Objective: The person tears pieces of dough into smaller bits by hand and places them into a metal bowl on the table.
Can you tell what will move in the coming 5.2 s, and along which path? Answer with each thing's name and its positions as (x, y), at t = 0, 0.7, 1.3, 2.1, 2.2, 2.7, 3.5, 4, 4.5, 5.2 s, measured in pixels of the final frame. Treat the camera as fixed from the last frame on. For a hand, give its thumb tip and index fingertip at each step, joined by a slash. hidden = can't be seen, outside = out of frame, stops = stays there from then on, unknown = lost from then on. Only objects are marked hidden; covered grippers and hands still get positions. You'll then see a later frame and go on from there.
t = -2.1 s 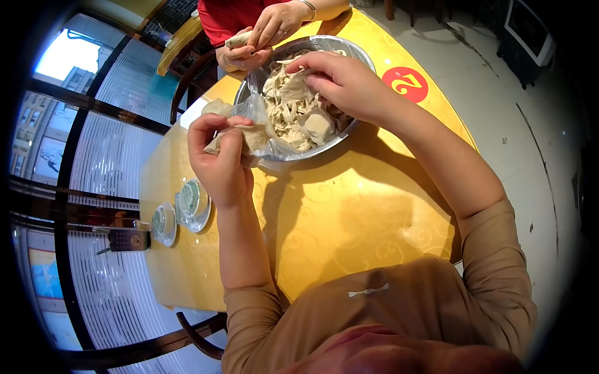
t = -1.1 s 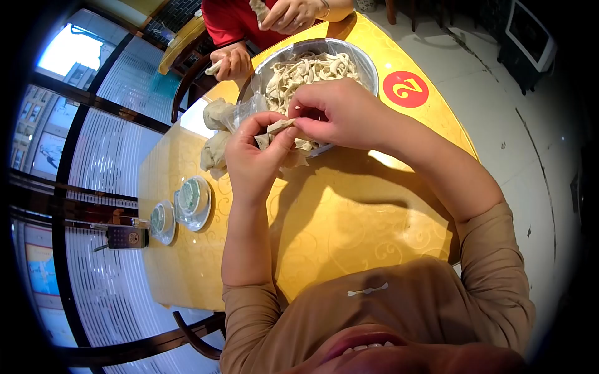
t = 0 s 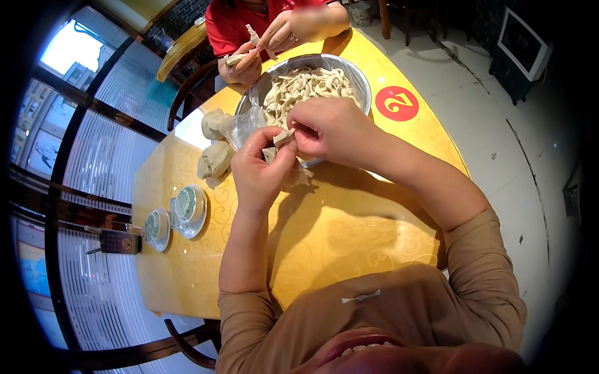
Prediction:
pale flat piece of dough: (283, 140) (277, 150) (276, 140) (273, 160) (280, 154) (286, 151) (275, 153) (282, 149) (269, 153) (280, 128)
left hand: (291, 142)/(288, 137) (277, 141)/(277, 123) (287, 140)/(279, 127) (272, 137)/(276, 128) (273, 137)/(276, 123) (290, 143)/(287, 137) (276, 137)/(275, 133) (291, 144)/(289, 142) (258, 125)/(260, 117) (285, 139)/(276, 125)
right hand: (300, 133)/(295, 124) (314, 93)/(310, 83) (297, 140)/(300, 129) (319, 100)/(310, 85) (312, 104)/(302, 87) (300, 138)/(300, 133) (307, 114)/(295, 98) (294, 139)/(294, 135) (317, 99)/(304, 93) (293, 129)/(289, 120)

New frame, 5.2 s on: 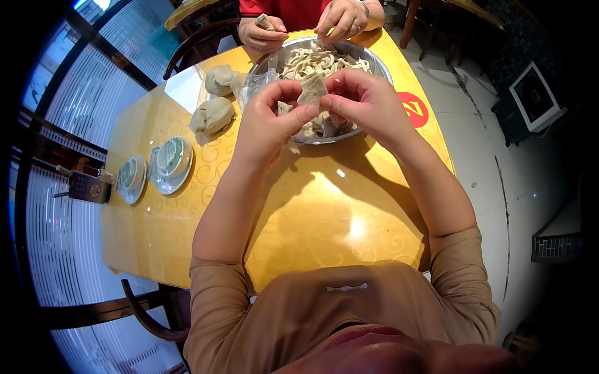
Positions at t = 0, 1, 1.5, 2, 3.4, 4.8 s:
pale flat piece of dough: (311, 95) (308, 110) (311, 114) (311, 104) (288, 91) (319, 105)
left hand: (316, 107)/(306, 92) (308, 112)/(309, 100) (316, 115)/(315, 105) (302, 108)/(308, 89) (294, 93)/(288, 88) (321, 111)/(316, 104)
right hand: (325, 100)/(321, 91) (326, 108)/(323, 98) (334, 97)/(335, 91) (332, 102)/(324, 84) (348, 76)/(349, 76) (330, 96)/(333, 91)

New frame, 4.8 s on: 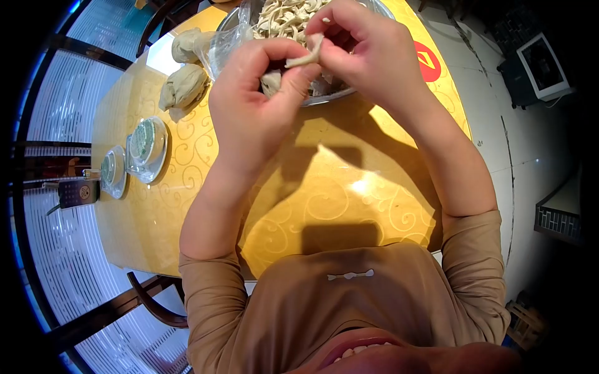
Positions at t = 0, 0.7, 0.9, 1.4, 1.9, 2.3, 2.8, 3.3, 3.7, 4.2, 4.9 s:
pale flat piece of dough: (301, 58) (295, 52) (291, 60) (298, 66) (225, 49) (253, 63) (287, 46) (294, 54) (296, 62) (259, 70) (283, 70)
left hand: (305, 65)/(297, 57) (299, 56)/(291, 50) (299, 66)/(284, 60) (308, 73)/(296, 65) (245, 39)/(223, 37) (288, 52)/(277, 35) (297, 57)/(286, 53) (303, 65)/(291, 61) (299, 74)/(294, 67) (281, 51)/(273, 56) (260, 45)/(287, 35)
right hand: (316, 45)/(320, 37) (308, 50)/(301, 42) (310, 60)/(306, 54) (315, 57)/(311, 54) (343, 5)/(340, 7) (323, 20)/(315, 17) (310, 53)/(308, 51) (317, 62)/(317, 56) (314, 64)/(319, 58) (343, 31)/(350, 27) (294, 83)/(286, 58)

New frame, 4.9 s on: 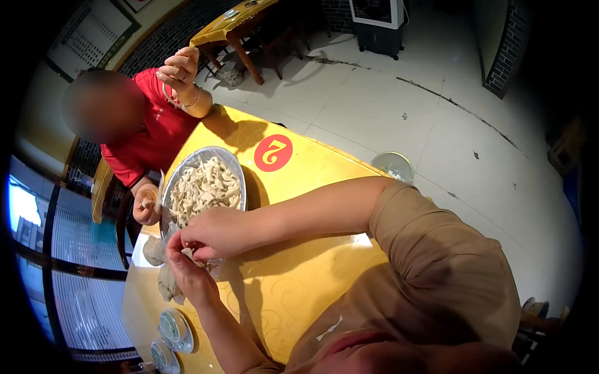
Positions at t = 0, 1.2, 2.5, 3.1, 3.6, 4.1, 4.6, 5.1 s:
pale flat piece of dough: (190, 254) (180, 244) (187, 240) (187, 242) (179, 241) (164, 247) (185, 239) (184, 243)
left hand: (169, 256)/(182, 233) (189, 248)/(174, 239) (197, 247)/(180, 235) (184, 246)/(180, 235) (180, 247)/(173, 235) (163, 254)/(154, 244) (180, 244)/(173, 234) (183, 246)/(177, 239)
right hand: (199, 257)/(188, 247) (195, 242)/(192, 234) (198, 241)/(198, 234) (196, 240)/(192, 241) (189, 247)/(189, 238) (187, 219)/(185, 216) (189, 236)/(178, 228) (192, 240)/(182, 235)

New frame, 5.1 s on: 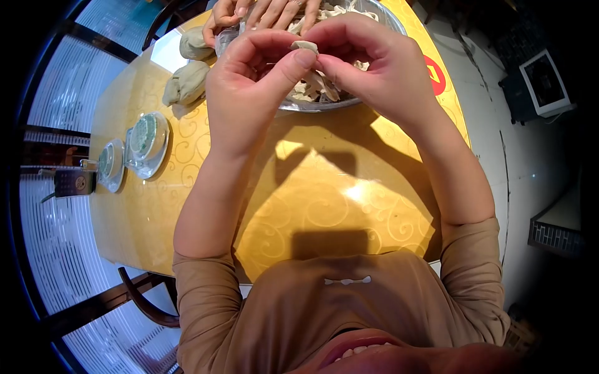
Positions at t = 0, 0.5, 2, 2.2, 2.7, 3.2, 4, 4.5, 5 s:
pale flat piece of dough: (305, 50) (301, 59) (298, 54) (306, 50) (310, 62) (306, 64) (228, 36) (295, 53) (302, 67)
left hand: (307, 53)/(301, 38) (297, 63)/(294, 42) (282, 57)/(281, 42) (297, 67)/(298, 50) (302, 69)/(312, 44) (309, 70)/(309, 44) (238, 34)/(235, 21) (304, 61)/(295, 48) (311, 71)/(300, 60)
right hand: (320, 58)/(311, 41) (317, 69)/(309, 50) (300, 73)/(312, 42) (302, 71)/(310, 50) (316, 67)/(309, 34) (324, 62)/(310, 23) (337, 47)/(321, 19) (320, 57)/(313, 44) (325, 65)/(326, 57)

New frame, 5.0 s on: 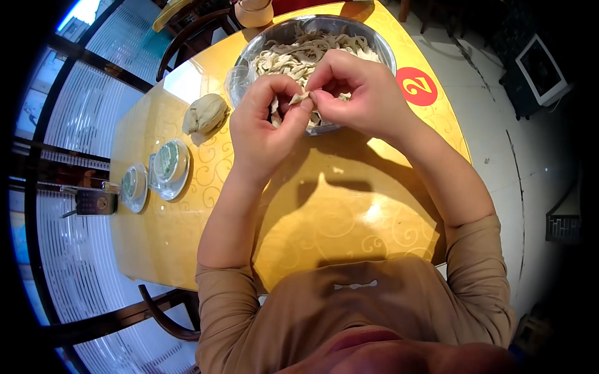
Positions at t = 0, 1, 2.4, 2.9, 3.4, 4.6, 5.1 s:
pale flat piece of dough: (298, 99) (280, 83) (306, 98) (294, 98) (297, 100) (233, 109) (261, 89)
left hand: (305, 102)/(295, 93) (289, 87)/(288, 76) (301, 105)/(299, 93) (298, 107)/(291, 100) (295, 109)/(294, 96) (255, 96)/(236, 87) (271, 93)/(267, 66)
right hand: (315, 96)/(316, 88) (344, 66)/(325, 54) (317, 91)/(315, 89) (312, 99)/(307, 92) (312, 102)/(308, 90) (323, 71)/(321, 65) (303, 109)/(295, 91)

